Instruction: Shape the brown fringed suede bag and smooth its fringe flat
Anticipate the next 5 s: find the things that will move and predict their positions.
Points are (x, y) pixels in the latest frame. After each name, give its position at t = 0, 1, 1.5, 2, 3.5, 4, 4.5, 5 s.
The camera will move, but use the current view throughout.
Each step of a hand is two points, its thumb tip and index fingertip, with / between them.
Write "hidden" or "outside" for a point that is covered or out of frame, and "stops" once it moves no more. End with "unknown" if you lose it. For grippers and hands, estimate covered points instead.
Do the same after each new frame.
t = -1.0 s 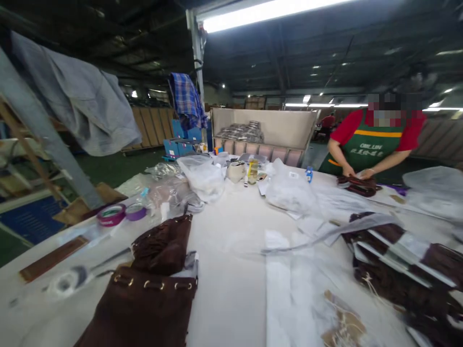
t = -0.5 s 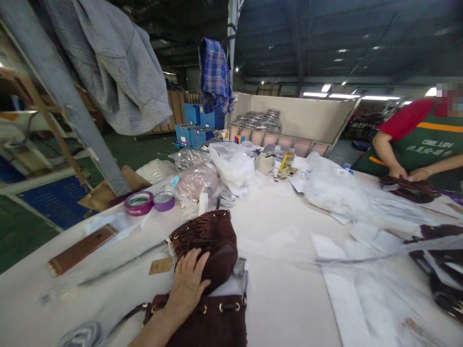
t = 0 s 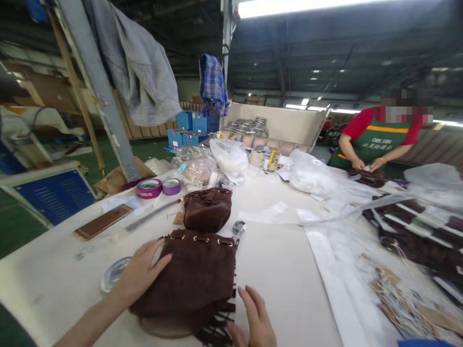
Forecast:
brown fringed suede bag: (188, 281) outside (268, 302) outside outside outside outside outside
left hand: (171, 253)/(171, 241) outside (260, 324)/(254, 305) unknown
right hand: (233, 320)/(234, 285) outside (274, 270)/(271, 238) outside outside outside outside outside

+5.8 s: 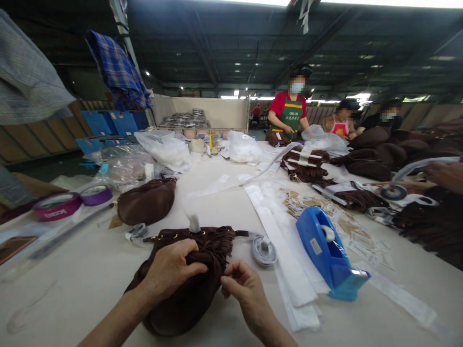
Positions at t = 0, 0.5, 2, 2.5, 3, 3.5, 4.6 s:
right hand: (222, 280)/(228, 278) (213, 280)/(223, 268) (224, 271)/(237, 270) (225, 275)/(238, 278) (228, 277)/(240, 279) (233, 279)/(239, 280) (204, 299)/(198, 286)

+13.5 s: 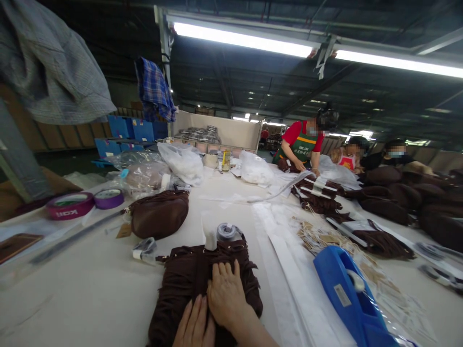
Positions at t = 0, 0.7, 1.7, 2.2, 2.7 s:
left hand: (204, 331)/(214, 314) (204, 331)/(215, 312) (196, 342)/(215, 312) (189, 345)/(214, 311) (185, 342)/(213, 312)
right hand: (210, 281)/(212, 264) (229, 256)/(235, 243) (275, 323)/(265, 298) (257, 311)/(259, 297) (261, 307)/(265, 305)

